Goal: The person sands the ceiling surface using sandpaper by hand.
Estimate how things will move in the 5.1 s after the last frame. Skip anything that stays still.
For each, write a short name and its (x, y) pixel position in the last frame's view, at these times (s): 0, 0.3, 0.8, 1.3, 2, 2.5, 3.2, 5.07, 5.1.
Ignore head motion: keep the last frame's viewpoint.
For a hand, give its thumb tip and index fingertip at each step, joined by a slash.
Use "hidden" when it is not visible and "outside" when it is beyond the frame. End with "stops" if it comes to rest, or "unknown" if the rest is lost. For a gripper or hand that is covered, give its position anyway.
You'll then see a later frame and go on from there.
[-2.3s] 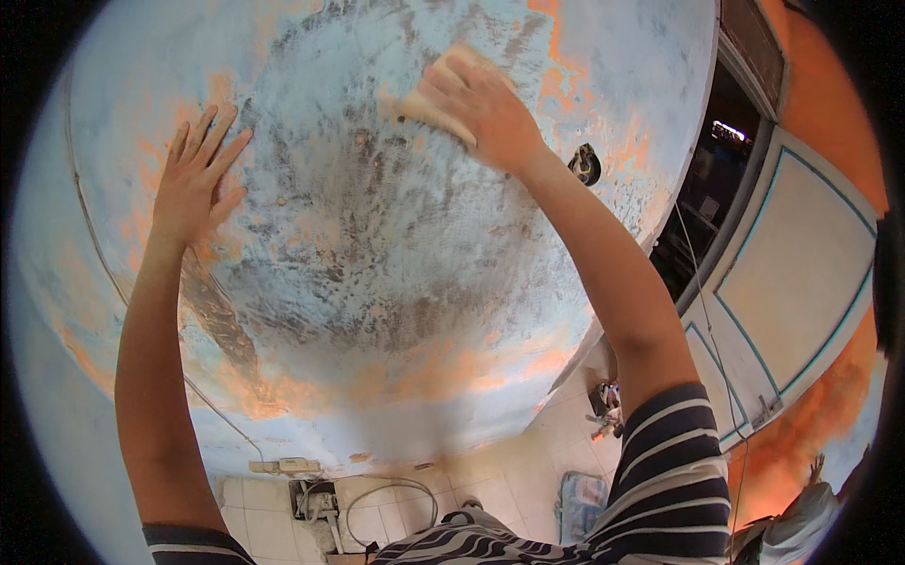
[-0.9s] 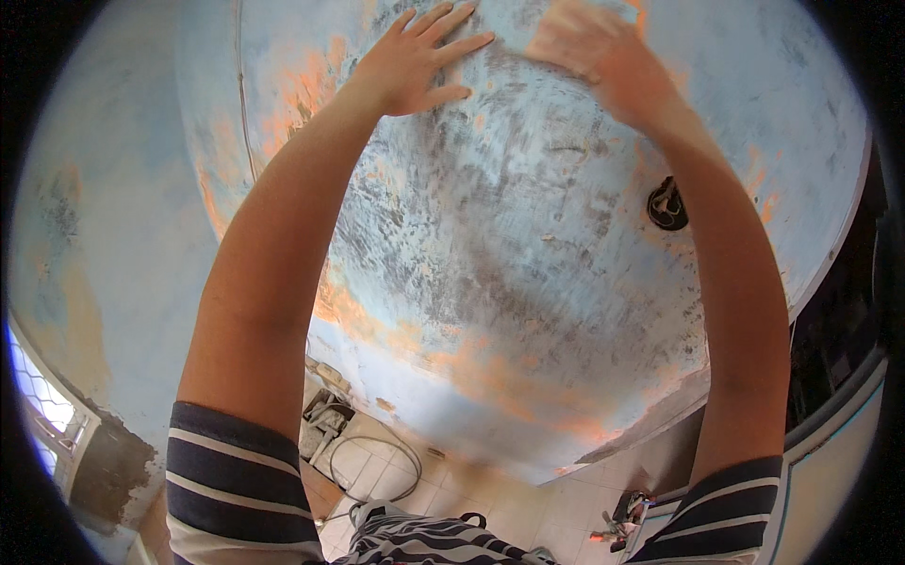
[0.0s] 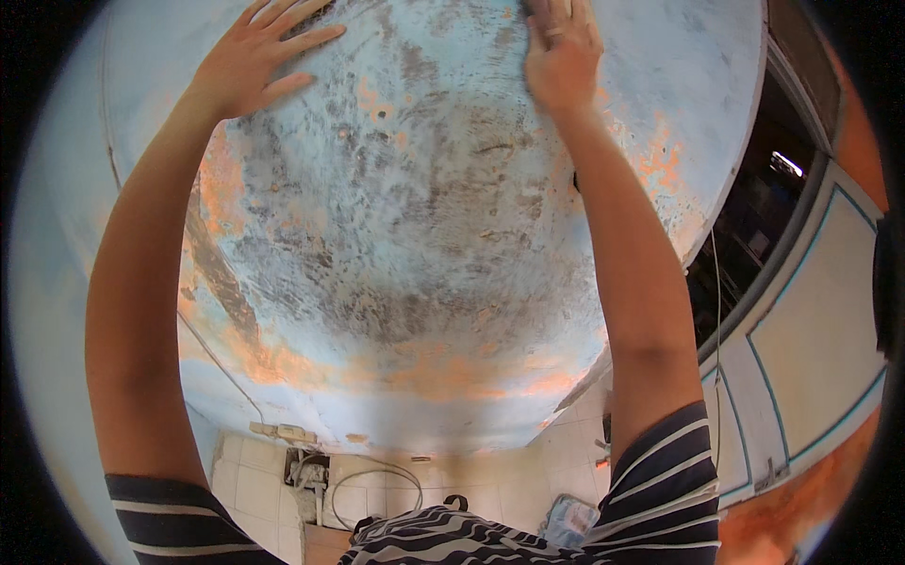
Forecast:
folded sandpaper sheet: (557, 14) (539, 23) (440, 58) (474, 68) (497, 147) (419, 304) (490, 318) (402, 99) (360, 185)
left hand: (304, 66)/(342, 26) (299, 86)/(335, 46) (288, 107)/(309, 64) (291, 108)/(311, 66) (280, 161)/(285, 121) (346, 215)/(337, 169) (459, 329)/(442, 305) (284, 262)/(251, 236) (284, 262)/(250, 237)
right hand: (523, 31)/(513, 4) (502, 61)/(474, 28) (468, 75)/(430, 45) (457, 112)/(445, 70) (467, 173)/(461, 139) (438, 305)/(424, 281) (510, 323)/(505, 297) (453, 59)/(463, 29) (440, 76)/(444, 45)

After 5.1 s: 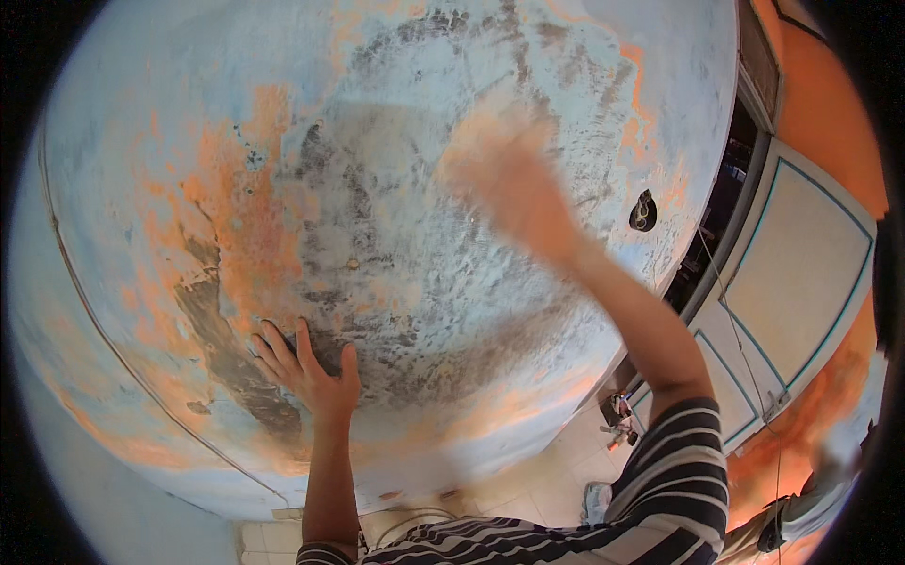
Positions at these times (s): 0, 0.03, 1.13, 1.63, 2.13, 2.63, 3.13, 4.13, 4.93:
folded sandpaper sheet: (492, 141) (449, 240) (636, 116) (575, 198) (520, 376) (530, 150) (471, 133) (405, 356) (593, 64)
left hand: (348, 341)/(299, 318) (348, 342)/(299, 319) (438, 364)/(393, 351) (468, 381)/(426, 367) (460, 402)/(418, 390) (361, 385)/(308, 371) (307, 390)/(257, 378) (314, 397)/(263, 383) (339, 404)/(289, 389)
right hand: (559, 105)/(566, 74) (544, 121)/(546, 88) (604, 143)/(615, 110) (553, 229)/(563, 196) (506, 390)/(501, 370) (484, 213)/(473, 178) (469, 201)/(442, 178) (415, 353)/(397, 334) (554, 104)/(563, 78)

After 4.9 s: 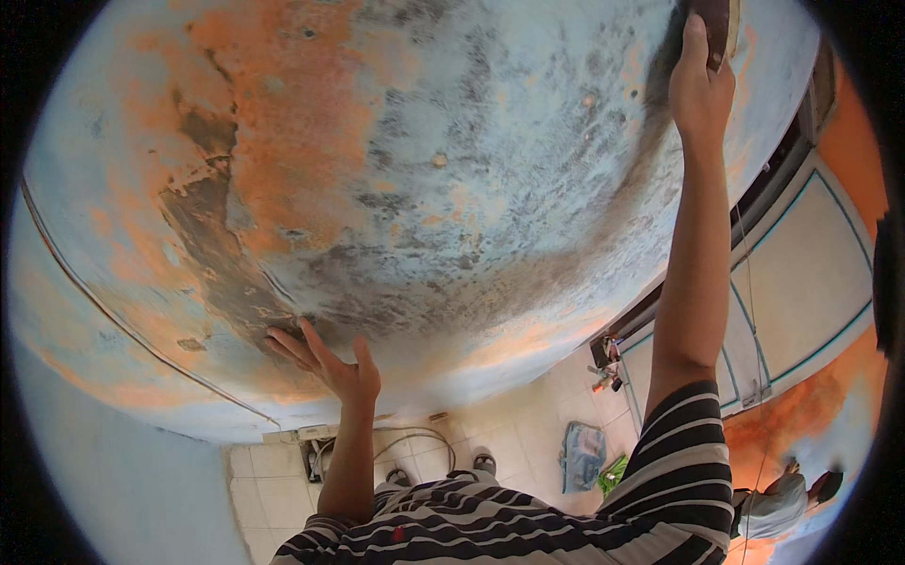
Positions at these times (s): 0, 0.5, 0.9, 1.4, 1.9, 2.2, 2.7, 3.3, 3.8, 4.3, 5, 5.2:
folded sandpaper sheet: (715, 25) (505, 281) (516, 273) (511, 219) (472, 71) (448, 311) (384, 184) (399, 169) (552, 39) (534, 182) (649, 81) (600, 155)
left hand: (358, 334)/(299, 318) (483, 322)/(470, 292) (491, 305)/(495, 280) (541, 248)/(516, 221) (503, 134)/(478, 66) (475, 302)/(444, 277) (439, 225)/(406, 173) (455, 212)/(430, 158) (576, 121)/(568, 41) (568, 214)/(547, 171) (647, 135)/(654, 79) (610, 198)/(612, 152)
right hand: (669, 45)/(675, 23) (496, 322)/(489, 282) (548, 292)/(546, 265) (600, 249)/(599, 229) (592, 251)/(591, 232) (579, 259)/(587, 237) (563, 259)/(594, 238) (584, 257)/(612, 239) (640, 244)/(660, 233) (630, 255)/(650, 239) (623, 257)/(643, 240) (621, 258)/(641, 241)

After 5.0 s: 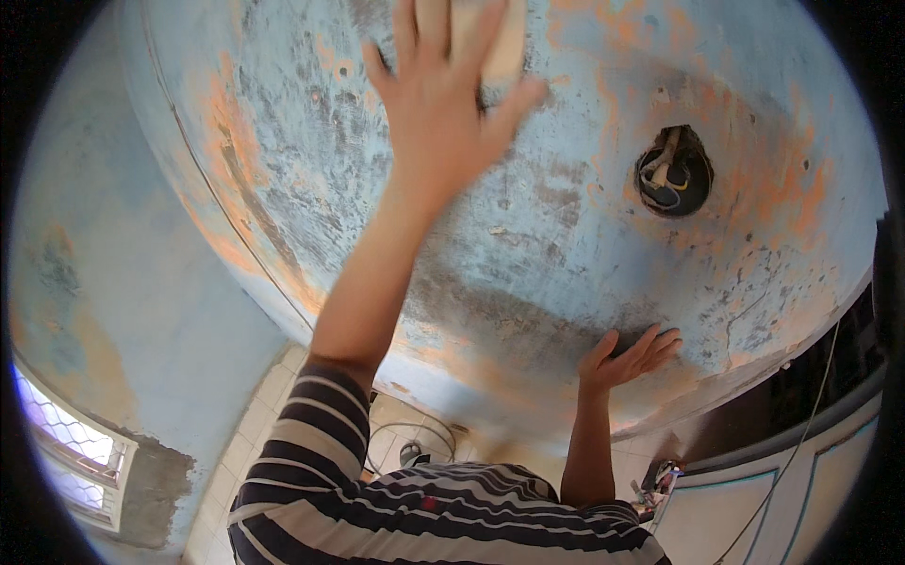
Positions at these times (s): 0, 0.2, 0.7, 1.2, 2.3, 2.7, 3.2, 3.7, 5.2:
folded sandpaper sheet: (470, 34) (476, 146) (513, 70) (535, 68) (378, 114) (368, 262) (331, 190) (281, 41) (465, 191)
left hand: (540, 112)/(497, 28) (527, 213)/(503, 144) (555, 157)/(541, 79) (588, 163)/(568, 76) (437, 169)/(396, 111) (400, 276)/(386, 232) (360, 226)/(339, 176) (317, 73)/(292, 27) (520, 238)/(495, 181)
right hand: (614, 332)/(658, 324) (613, 333)/(656, 323) (608, 330)/(648, 319) (608, 330)/(646, 318) (492, 348)/(514, 325) (461, 264)/(488, 236) (469, 236)/(497, 213) (468, 236)/(498, 214) (608, 335)/(650, 325)

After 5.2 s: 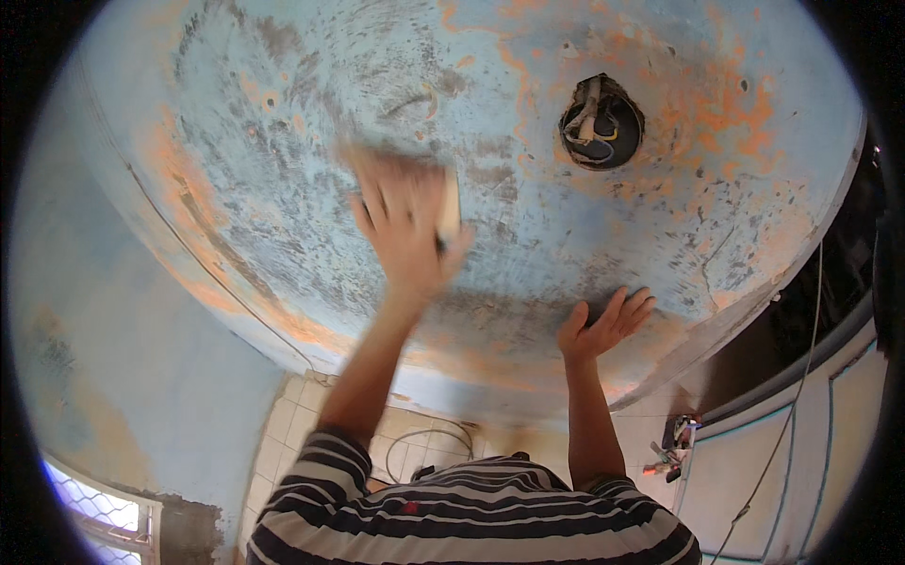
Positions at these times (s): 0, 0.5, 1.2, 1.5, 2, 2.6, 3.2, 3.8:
folded sandpaper sheet: (407, 191) (283, 88) (260, 68) (342, 296) (300, 218) (257, 176) (226, 120) (228, 78)
left hand: (470, 225)/(434, 175) (356, 136)/(308, 81) (313, 100)/(269, 51) (376, 309)/(356, 275) (336, 252)/(301, 206) (295, 209)/(257, 172) (270, 162)/(232, 119) (266, 109)/(224, 60)
right hand: (584, 302)/(625, 284) (549, 306)/(590, 286) (438, 302)/(470, 276) (406, 302)/(428, 280) (391, 287)/(426, 268) (386, 277)/(424, 258) (407, 271)/(442, 252) (498, 273)/(547, 263)

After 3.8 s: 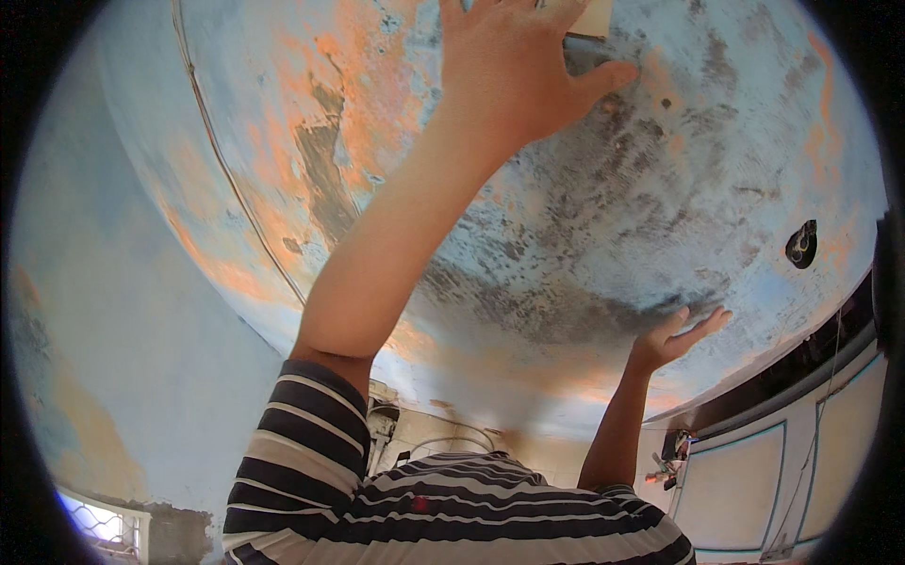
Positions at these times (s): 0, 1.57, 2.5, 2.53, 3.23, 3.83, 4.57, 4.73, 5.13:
folded sandpaper sheet: (573, 14) (508, 270) (540, 189) (530, 222) (501, 17) (536, 58) (491, 321) (490, 174) (492, 312)
left hand: (609, 89)/outside (544, 312)/(527, 259) (498, 207)/(549, 174) (488, 228)/(542, 206) (504, 131)/(531, 79) (560, 176)/(565, 107) (529, 349)/(512, 315) (541, 227)/(506, 166) (532, 327)/(511, 285)
right hand: (687, 311)/(722, 308) (650, 349)/(685, 326) (666, 198)/(696, 169) (665, 199)/(694, 168) (702, 242)/(727, 216) (670, 276)/(695, 251) (664, 283)/(674, 254) (662, 284)/(672, 257) (667, 286)/(679, 261)

